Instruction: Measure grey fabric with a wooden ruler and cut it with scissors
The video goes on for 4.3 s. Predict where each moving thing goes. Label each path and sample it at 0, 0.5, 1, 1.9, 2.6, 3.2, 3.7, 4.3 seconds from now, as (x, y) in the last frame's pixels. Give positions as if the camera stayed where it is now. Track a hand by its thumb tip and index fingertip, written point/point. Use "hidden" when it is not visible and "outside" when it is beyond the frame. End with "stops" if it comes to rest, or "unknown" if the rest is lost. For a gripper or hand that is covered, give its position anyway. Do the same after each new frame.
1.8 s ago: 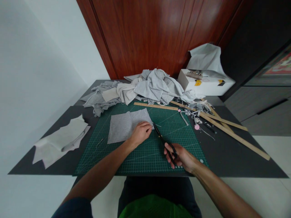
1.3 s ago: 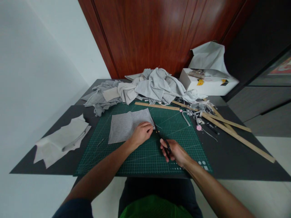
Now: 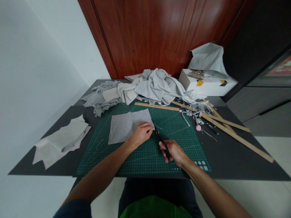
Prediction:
black scissors: (161, 140) (160, 140) (158, 138) (155, 135) (153, 134) (164, 127) (171, 123) (171, 124)
right hand: (158, 143)/(161, 150) (159, 140)/(161, 150) (158, 139)/(160, 149) (155, 136)/(158, 145) (154, 136)/(156, 143) (166, 137)/(170, 142) (174, 133)/(177, 130) (165, 126)/(163, 123)

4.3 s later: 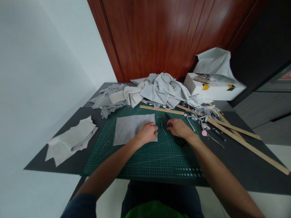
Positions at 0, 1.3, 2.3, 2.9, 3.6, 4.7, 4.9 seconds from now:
small grey fabric rectangle: (135, 129) (135, 129) (145, 121) (156, 129) (155, 130) (152, 128) (152, 128)
thin grey fabric offcut: (163, 127) (157, 111) hidden hidden hidden hidden hidden
left hand: (156, 133)/(157, 133) (157, 132)/(158, 133) (156, 135)/(163, 134) (155, 135)/(159, 130) (154, 128)/(154, 133) (141, 122)/(140, 119) (141, 124)/(142, 121)
right hand: (169, 129)/(168, 127) (158, 117)/(157, 116) (172, 122)/(165, 118) (172, 131)/(165, 132) (163, 130)/(163, 130) (163, 126)/(161, 121) (163, 127)/(162, 121)

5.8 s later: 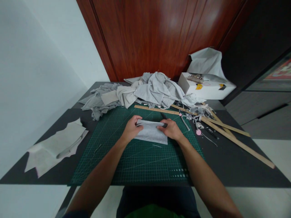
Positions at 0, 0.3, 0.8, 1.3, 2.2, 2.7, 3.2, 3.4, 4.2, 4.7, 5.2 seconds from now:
small grey fabric rectangle: (151, 132) (153, 129) (153, 128) (152, 128) (153, 130) (150, 132) (148, 133) (145, 130) (91, 124) (77, 134) (77, 134)
left hand: (143, 127)/(143, 119) (143, 126)/(143, 121) (143, 121)/(141, 122) (142, 120)/(137, 119) (141, 122)/(140, 121) (142, 125)/(145, 120) (143, 129)/(143, 129) (140, 128)/(139, 127) (85, 128)/(78, 121) (100, 131)/(98, 125) (125, 126)/(128, 120)
right hand: (158, 127)/(158, 126) (161, 121)/(163, 117) (163, 118)/(163, 119) (165, 116)/(165, 117) (165, 118)/(164, 119) (159, 128)/(156, 128) (155, 140)/(150, 139) (154, 134)/(149, 134) (100, 137)/(96, 126) (107, 138)/(100, 130) (131, 131)/(123, 125)

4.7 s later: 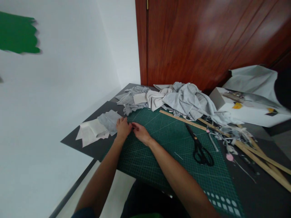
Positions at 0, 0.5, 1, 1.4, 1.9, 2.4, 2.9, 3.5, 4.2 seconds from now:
long light grey fabric piece: (180, 102) (180, 102) (180, 102) (180, 102) (182, 104) (176, 115) (174, 123) (172, 131) (171, 133)
left hand: (129, 123)/(127, 118) (150, 125)/(152, 120) (170, 123)/(174, 120) (178, 113)/(177, 108) (173, 114)/(173, 111) (164, 122)/(162, 118) (154, 123)/(156, 123) (155, 124)/(160, 116) (156, 121)/(161, 120)
right hand: (133, 131)/(129, 122) (154, 131)/(149, 123) (179, 132)/(175, 123) (184, 131)/(180, 123) (188, 131)/(184, 124) (189, 129)/(189, 123) (196, 128)/(192, 122) (184, 129)/(186, 128) (186, 132)/(189, 137)

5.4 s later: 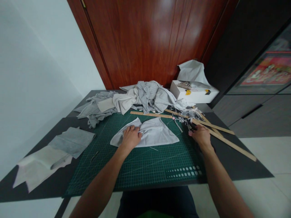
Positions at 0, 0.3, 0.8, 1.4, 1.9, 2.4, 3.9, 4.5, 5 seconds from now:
black scissors: (193, 128) (199, 134) (202, 139) stops
long light grey fabric piece: (147, 133) (148, 133) (149, 133) (150, 134) (151, 135) (151, 143) (154, 148) (151, 137) (150, 134)
small pink disc: hidden hidden (190, 132) (175, 118) stops
left hand: (140, 133)/(139, 130) (141, 133)/(140, 131) (142, 134)/(141, 132) (139, 130)/(141, 129) (143, 135)/(145, 131) (131, 128)/(129, 131) (131, 135)/(133, 135) (130, 132)/(132, 132) (130, 130)/(133, 131)
right hand: (191, 131)/(194, 128) (191, 131)/(194, 130) (190, 132)/(190, 132) (175, 117)/(174, 118) (164, 126)/(160, 124) (165, 129)/(166, 130) (169, 134)/(168, 138) (163, 133)/(163, 134) (168, 129)/(164, 129)

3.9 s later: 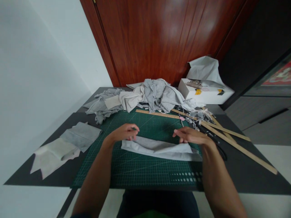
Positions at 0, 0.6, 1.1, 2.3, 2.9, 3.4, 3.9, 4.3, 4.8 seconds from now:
long light grey fabric piece: (158, 148) (156, 137) (155, 134) (157, 131) (160, 130) (159, 135) stops
left hand: (136, 133)/(138, 133) (135, 130)/(137, 130) (135, 128)/(138, 130) (130, 120)/(130, 116) (141, 126)/(141, 131) (140, 130)/(139, 126) (146, 130)/(147, 128) (149, 132)/(144, 123) (148, 131)/(142, 122)
right hand: (175, 135)/(174, 139) (169, 134)/(169, 134) (174, 130)/(170, 130) (178, 122)/(176, 121) (159, 141)/(154, 139) (160, 137)/(155, 137) (165, 128)/(162, 126) (162, 127)/(162, 121) (157, 138)/(155, 131)

